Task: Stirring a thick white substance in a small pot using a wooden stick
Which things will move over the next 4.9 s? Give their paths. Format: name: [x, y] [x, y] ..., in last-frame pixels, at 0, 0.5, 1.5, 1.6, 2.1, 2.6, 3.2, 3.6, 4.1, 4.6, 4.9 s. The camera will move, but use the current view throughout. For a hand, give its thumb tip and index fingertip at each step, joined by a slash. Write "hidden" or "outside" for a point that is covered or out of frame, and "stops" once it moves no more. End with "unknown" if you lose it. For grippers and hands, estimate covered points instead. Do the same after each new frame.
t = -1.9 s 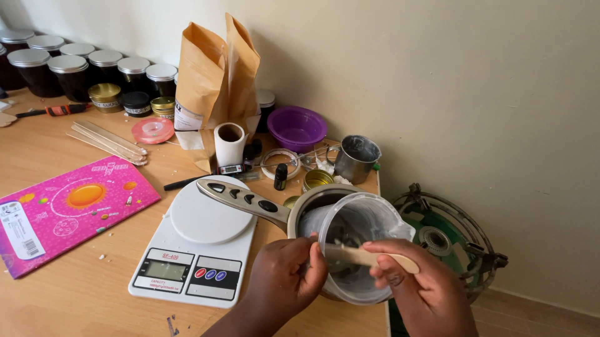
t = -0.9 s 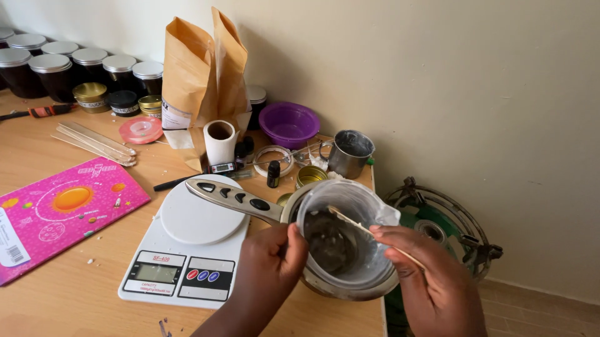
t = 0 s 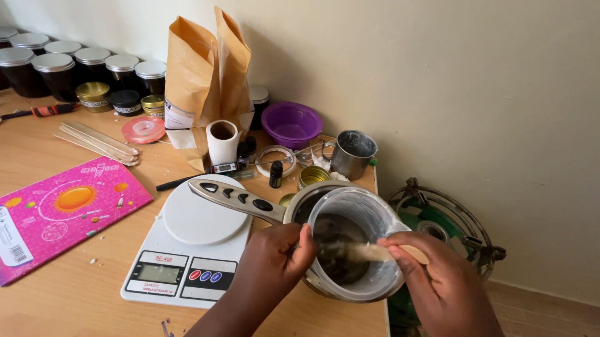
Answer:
flat wooden stirring stick: [381, 253] [372, 259] [375, 254] [387, 239] [377, 256] [374, 261] [371, 257] [376, 254] [377, 234] [379, 249] [382, 249]
right hand: [396, 250]/[378, 243] [390, 250]/[371, 247] [395, 245]/[384, 240] [402, 245]/[393, 234] [391, 254]/[378, 245] [392, 256]/[380, 248] [388, 256]/[376, 247] [395, 256]/[383, 243] [399, 254]/[383, 234] [406, 239]/[389, 234] [405, 235]/[394, 226]

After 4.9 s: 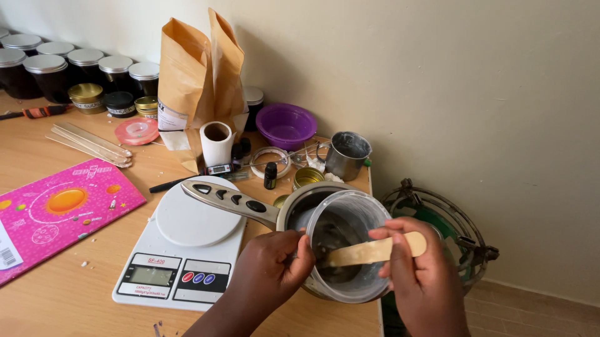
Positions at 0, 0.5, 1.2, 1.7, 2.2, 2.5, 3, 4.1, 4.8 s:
flat wooden stirring stick: [375, 251] [397, 234] [416, 257] [424, 294] [450, 299] [436, 266] [386, 237] [372, 238] [346, 251]
right hand: [398, 237]/[387, 228] [425, 239]/[409, 238] [446, 235]/[435, 234] [458, 326]/[423, 291] [463, 315]/[464, 318] [446, 280]/[436, 277] [395, 251]/[390, 245] [387, 252]/[368, 239] [354, 263]/[335, 252]

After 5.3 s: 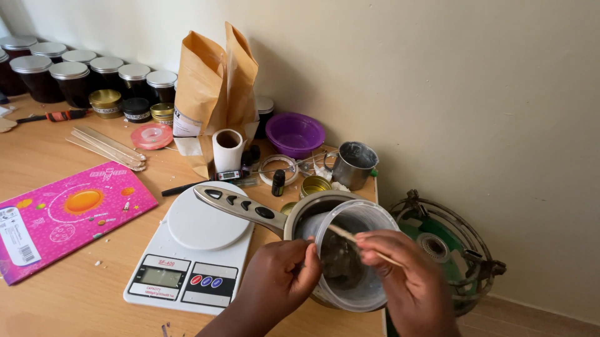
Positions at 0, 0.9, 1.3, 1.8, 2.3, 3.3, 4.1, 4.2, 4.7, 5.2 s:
flat wooden stirring stick: [366, 246] [373, 261] [365, 270] [370, 261] [374, 253] [379, 246] [367, 264] [376, 258] [363, 269] [372, 265]
right hand: [373, 256]/[360, 242] [395, 255]/[378, 251] [381, 267]/[365, 257] [385, 264]/[372, 252] [389, 260]/[380, 245] [403, 256]/[391, 250] [387, 256]/[381, 256] [398, 252]/[392, 249] [380, 265]/[373, 262] [392, 258]/[384, 253]

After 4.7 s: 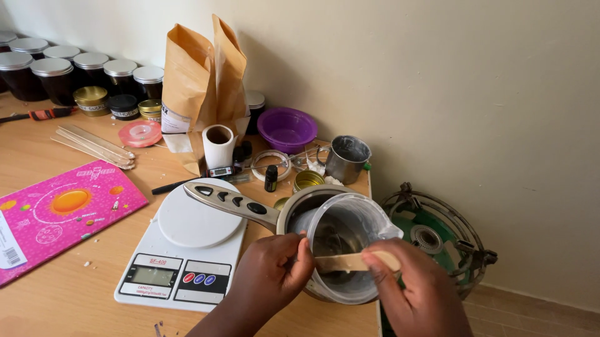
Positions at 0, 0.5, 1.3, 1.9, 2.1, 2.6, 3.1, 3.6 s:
flat wooden stirring stick: [356, 262] [365, 258] [369, 251] [367, 245] [350, 243] [365, 233] [364, 233] [364, 256]
right hand: [372, 257]/[366, 255] [385, 250]/[377, 245] [390, 248]/[383, 242] [382, 253]/[374, 247] [371, 261]/[356, 248] [386, 245]/[376, 238] [385, 245]/[377, 236] [385, 248]/[378, 246]

